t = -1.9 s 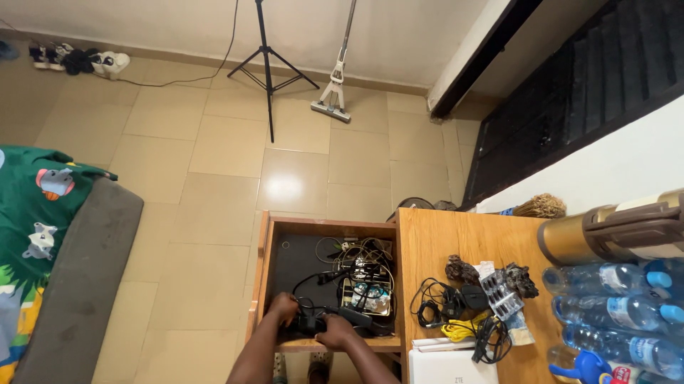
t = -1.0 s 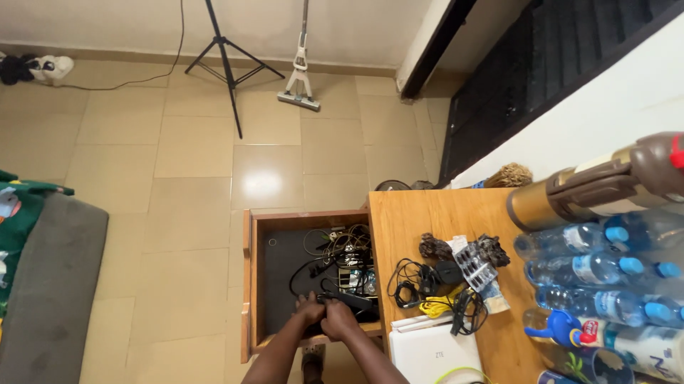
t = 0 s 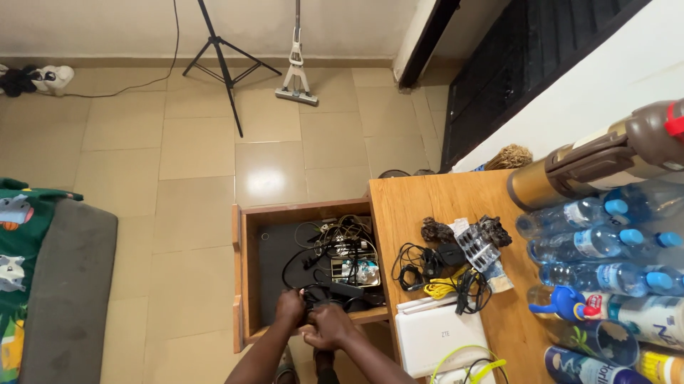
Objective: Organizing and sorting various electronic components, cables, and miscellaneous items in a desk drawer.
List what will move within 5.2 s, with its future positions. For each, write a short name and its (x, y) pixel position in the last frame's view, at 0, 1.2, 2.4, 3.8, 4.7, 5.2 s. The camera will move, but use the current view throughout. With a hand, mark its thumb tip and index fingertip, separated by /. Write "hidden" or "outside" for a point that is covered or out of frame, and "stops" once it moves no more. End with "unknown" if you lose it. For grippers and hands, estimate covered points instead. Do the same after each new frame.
black power adapter with cord: (333, 292) (299, 284) stops
neon green and black earphones: (467, 366) (467, 366) (459, 376) outside outside outside
left hand: (302, 288)/(299, 291) (271, 322)/(268, 301) outside outside/(452, 383) outside outside
right hand: (304, 334)/(314, 324) (299, 346)/(296, 308) outside outside outside (471, 383)/(476, 378)

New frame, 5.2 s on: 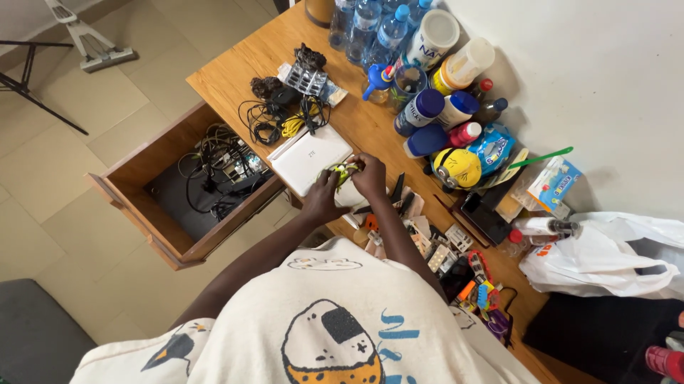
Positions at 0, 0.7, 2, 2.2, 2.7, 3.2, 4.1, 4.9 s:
neon green and black earphones: (342, 172) (301, 133) (151, 157) (136, 163) (152, 181) (188, 184) (226, 192) (222, 193)
left hand: (351, 211)/(340, 174) (302, 146)/(296, 145) (166, 168)/(151, 156) (142, 176)/(136, 167) (134, 184)/(133, 179) (177, 184)/(172, 177) (223, 194)/(217, 194) (205, 200)/(182, 197)
right hand: (349, 167)/(349, 161) (322, 137)/(319, 134) (160, 182)/(139, 157) (145, 193)/(127, 160) (160, 179)/(139, 160) (188, 185)/(188, 181) (225, 187)/(224, 182) (239, 170)/(232, 155)

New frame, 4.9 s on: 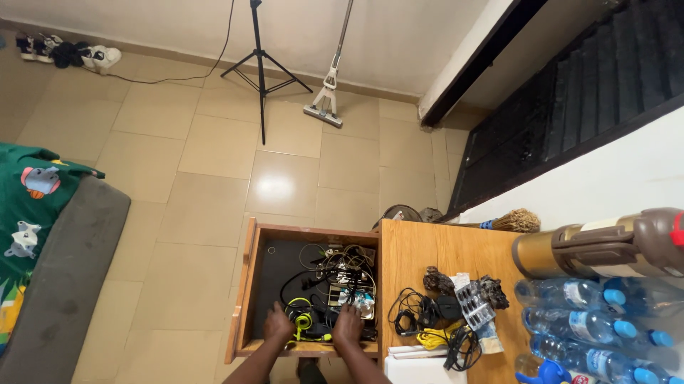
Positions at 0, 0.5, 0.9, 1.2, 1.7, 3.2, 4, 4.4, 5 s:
neon green and black earphones: (303, 319) (313, 315) (285, 330) stops
left hand: (289, 325)/(275, 301) (309, 334)/(312, 306) (285, 354)/(293, 336) (275, 363)/(270, 354) (274, 373)/(284, 352) outside outside outside outside
right hand: (339, 328)/(346, 307) (322, 326)/(326, 313) (321, 352)/(325, 333) (313, 357)/(316, 344) (278, 375)/(283, 354) outside outside outside outside

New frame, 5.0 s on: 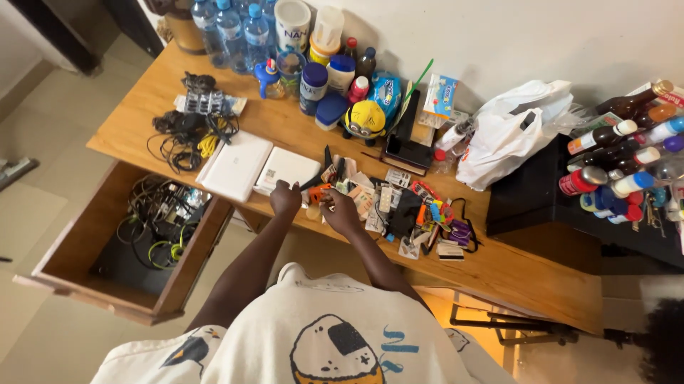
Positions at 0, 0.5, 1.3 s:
long black hair clip: (320, 174) (319, 168) (327, 141)
left hand: (297, 182)/(286, 184) (304, 178)/(294, 192) (308, 164)/(305, 171)
right hand: (321, 203)/(323, 190) (315, 177)/(318, 172) (327, 161)/(334, 155)

